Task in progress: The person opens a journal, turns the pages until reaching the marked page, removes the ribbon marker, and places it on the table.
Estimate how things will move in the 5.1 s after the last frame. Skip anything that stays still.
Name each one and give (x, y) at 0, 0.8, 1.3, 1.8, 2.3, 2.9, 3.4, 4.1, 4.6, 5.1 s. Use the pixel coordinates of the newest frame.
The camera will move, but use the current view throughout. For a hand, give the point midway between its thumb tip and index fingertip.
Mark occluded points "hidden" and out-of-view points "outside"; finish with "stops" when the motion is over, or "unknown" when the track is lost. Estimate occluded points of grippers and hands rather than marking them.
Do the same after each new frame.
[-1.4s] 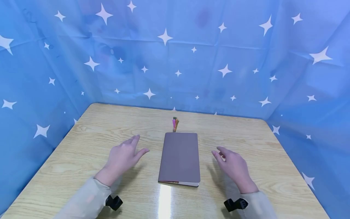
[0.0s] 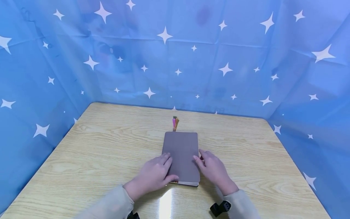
brown journal: (180, 158) (180, 157) (179, 156) (177, 156) (169, 154) (164, 154) stops
left hand: (179, 167) (184, 171) (181, 166) (171, 159) (152, 154) (145, 159) (142, 163) (144, 166) stops
right hand: (201, 154) (202, 149) (202, 149) (197, 156) (195, 161) (195, 161) (193, 166) (193, 170) (193, 168) (193, 165)

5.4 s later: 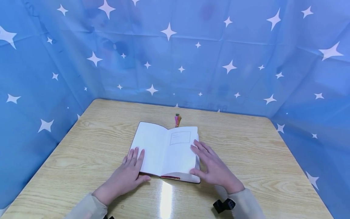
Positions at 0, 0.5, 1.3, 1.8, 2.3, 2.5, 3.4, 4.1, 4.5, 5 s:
left hand: (151, 164) (153, 163) (153, 157) (144, 155) (144, 153) (148, 155) (145, 161) stops
right hand: (195, 159) (193, 155) (181, 158) (168, 171) (163, 179) (163, 181) (176, 176) (189, 173) (192, 173) (192, 172)

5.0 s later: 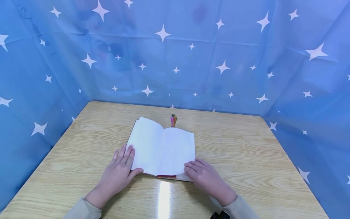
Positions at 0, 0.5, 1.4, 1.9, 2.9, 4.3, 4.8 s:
red bookmark with pink tassel: (167, 176) (167, 176) (167, 176) (167, 176) (167, 176) (169, 154) (168, 154)
left hand: (142, 160) (145, 162) (147, 162) (148, 158) (140, 155) (147, 164) (147, 165)
right hand: (188, 171) (181, 165) (168, 166) (159, 172) (162, 169) (182, 148) (179, 148)

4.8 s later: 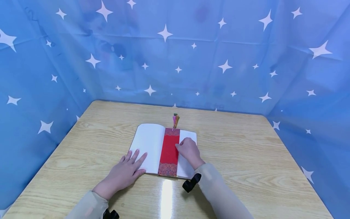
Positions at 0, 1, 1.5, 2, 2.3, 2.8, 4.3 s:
red bookmark with pink tassel: (170, 152) (179, 148) (187, 145) (195, 146) (201, 146) (209, 151) (210, 152)
right hand: (182, 147) (190, 141) (198, 139) (207, 140) (212, 140) (220, 144) (201, 156)

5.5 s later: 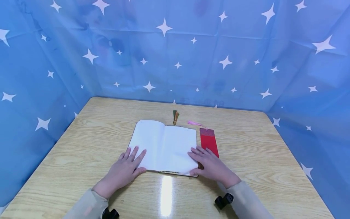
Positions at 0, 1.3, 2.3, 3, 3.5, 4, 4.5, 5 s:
left hand: (150, 160) (151, 157) (150, 148) (150, 149) (150, 154) (149, 157) (149, 158) unknown
right hand: (193, 164) (183, 151) (172, 155) (180, 153) (188, 157) (191, 167) stops

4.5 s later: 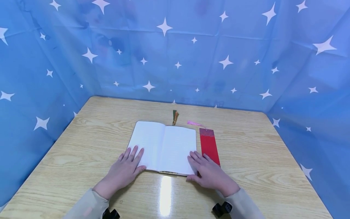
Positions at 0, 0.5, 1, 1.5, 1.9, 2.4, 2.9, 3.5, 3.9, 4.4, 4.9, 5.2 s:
right hand: (191, 168) (191, 169) (189, 168) (189, 162) (188, 156) (189, 151) (180, 151) (171, 159) (168, 165) (159, 163) (153, 163) (152, 164)

